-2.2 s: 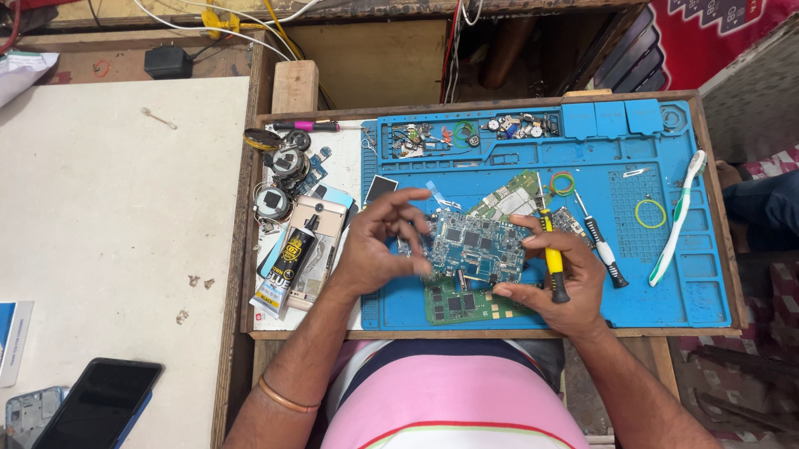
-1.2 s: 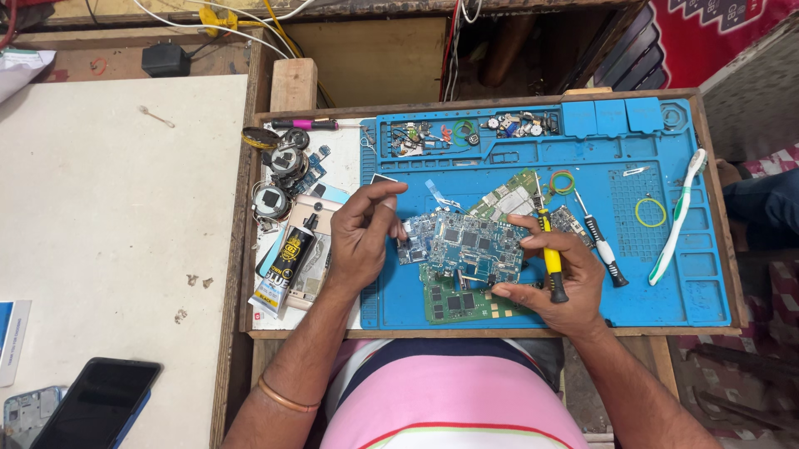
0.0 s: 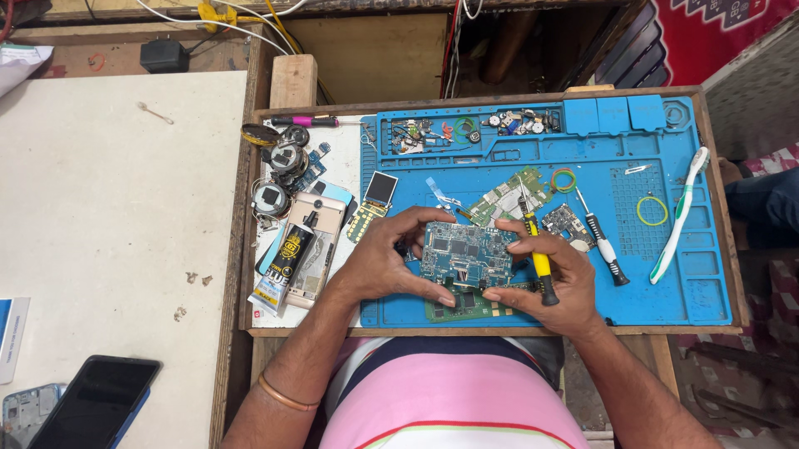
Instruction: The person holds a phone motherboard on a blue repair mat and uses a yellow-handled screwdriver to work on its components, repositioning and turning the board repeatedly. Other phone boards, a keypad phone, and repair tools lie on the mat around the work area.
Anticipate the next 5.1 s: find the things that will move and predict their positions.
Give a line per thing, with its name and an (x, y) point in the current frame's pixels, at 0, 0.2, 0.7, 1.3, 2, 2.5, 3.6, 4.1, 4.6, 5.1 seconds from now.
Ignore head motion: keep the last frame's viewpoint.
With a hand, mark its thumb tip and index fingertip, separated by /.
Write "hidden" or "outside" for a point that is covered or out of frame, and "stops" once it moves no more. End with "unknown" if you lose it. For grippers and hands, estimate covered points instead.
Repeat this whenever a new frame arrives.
yellow-handled screwdriver: (538, 253) (538, 254) (538, 253) (539, 255) (538, 256) (538, 258) (539, 258) (540, 260) (543, 250) (526, 279)
left hand: (448, 307)/(453, 224) (449, 308)/(453, 226) (450, 306)/(451, 225) (453, 305)/(448, 224) (455, 301)/(447, 224) (455, 302)/(447, 225) (456, 302)/(446, 225) (456, 301)/(447, 226) (459, 284)/(443, 217) (465, 281)/(444, 213)
right hand: (490, 297)/(511, 251) (490, 299)/(512, 253) (489, 297)/(511, 249) (490, 297)/(511, 249) (492, 300)/(511, 251) (492, 301)/(511, 251) (492, 301)/(510, 249) (492, 299)/(512, 250) (500, 272)/(523, 229) (512, 282)/(511, 258)

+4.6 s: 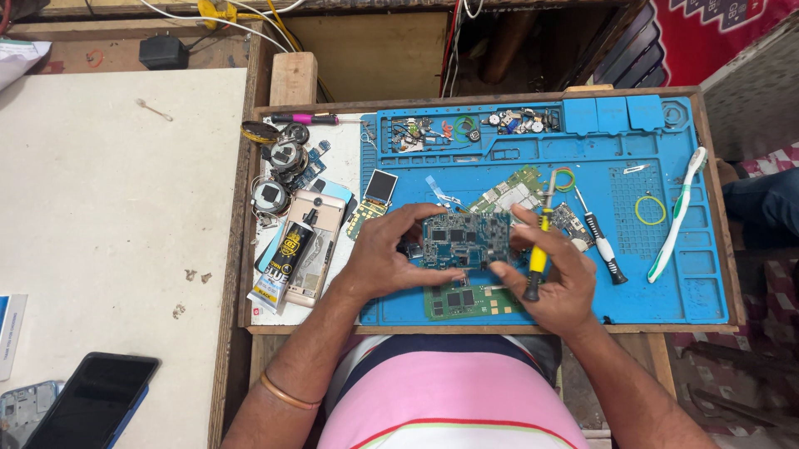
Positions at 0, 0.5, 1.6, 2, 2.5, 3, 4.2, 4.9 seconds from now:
yellow-handled screwdriver: (541, 247) (523, 275) (509, 275) (510, 277) (511, 284) (510, 277) (515, 275) (521, 270)
right hand: (498, 268)/(521, 226) (509, 278)/(509, 254) (495, 276)/(493, 259) (494, 278)/(492, 261) (497, 280)/(489, 268) (495, 278)/(489, 263) (498, 274)/(495, 262) (504, 268)/(503, 253)

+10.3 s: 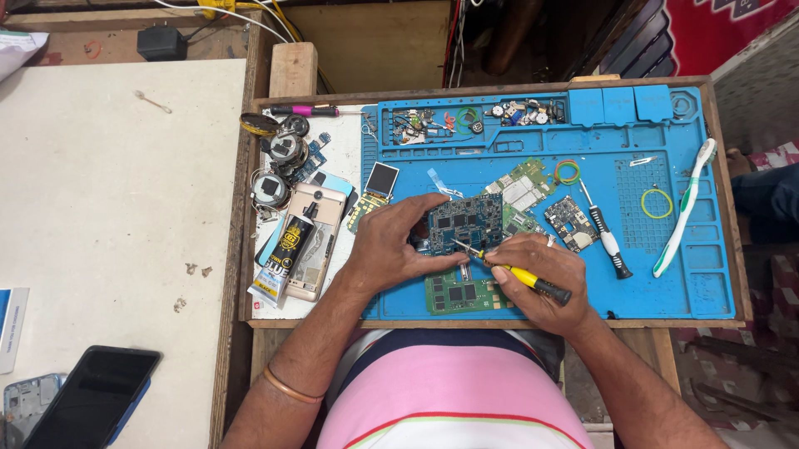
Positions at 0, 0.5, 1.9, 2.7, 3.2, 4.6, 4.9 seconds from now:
right hand: (496, 271)/(493, 259) (494, 276)/(490, 256) (504, 266)/(500, 252) (507, 263)/(502, 253) (508, 263)/(503, 254) (511, 259)/(508, 246) (510, 257)/(506, 245)

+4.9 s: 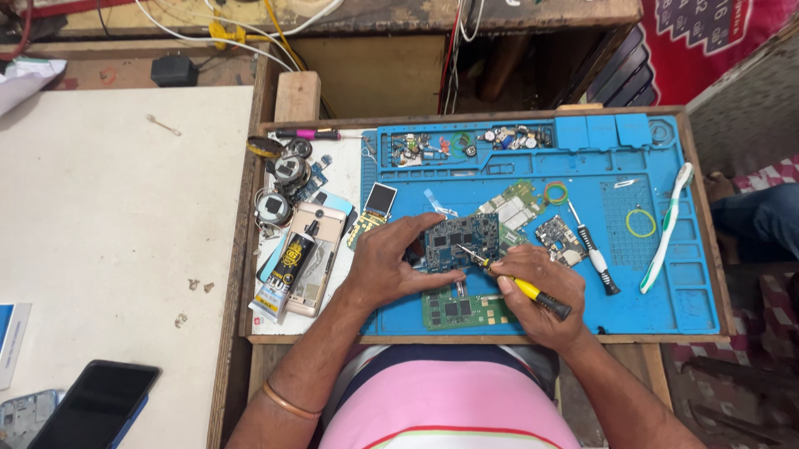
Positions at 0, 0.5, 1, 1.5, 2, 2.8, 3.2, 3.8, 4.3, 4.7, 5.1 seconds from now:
yellow-handled screwdriver: (516, 282) (511, 278) (512, 276) (512, 272) (513, 274) (508, 278) (513, 272) (511, 273) (511, 276) (510, 276) (504, 268)

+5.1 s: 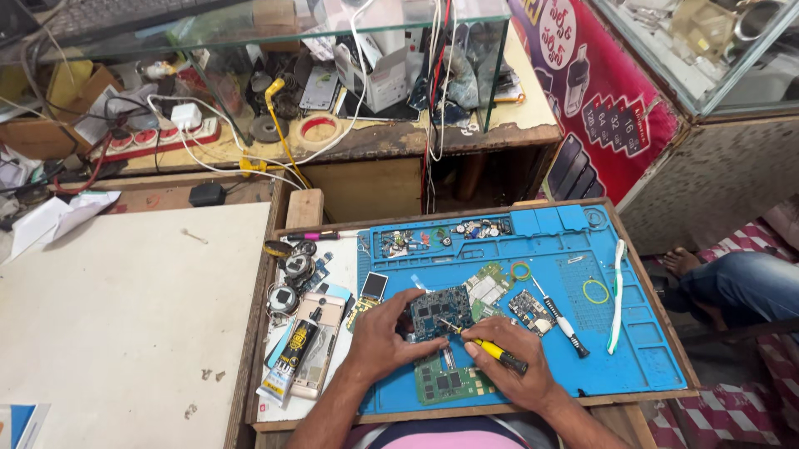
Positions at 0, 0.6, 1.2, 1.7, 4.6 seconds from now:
large dark blue circuit board: (442, 313) (446, 318) (448, 320) (451, 327) (469, 335)
yellow-handled screwdriver: (484, 344) (490, 347) (492, 346) (508, 339) (516, 320)
left hand: (446, 346)/(421, 290) (449, 351)/(426, 292) (450, 356)/(430, 296) (452, 364)/(433, 301) outside/(163, 396)
right hand: (472, 347)/(469, 335) (477, 349)/(472, 339) (479, 348)/(473, 339) (489, 337)/(482, 325) (500, 318)/(493, 319)

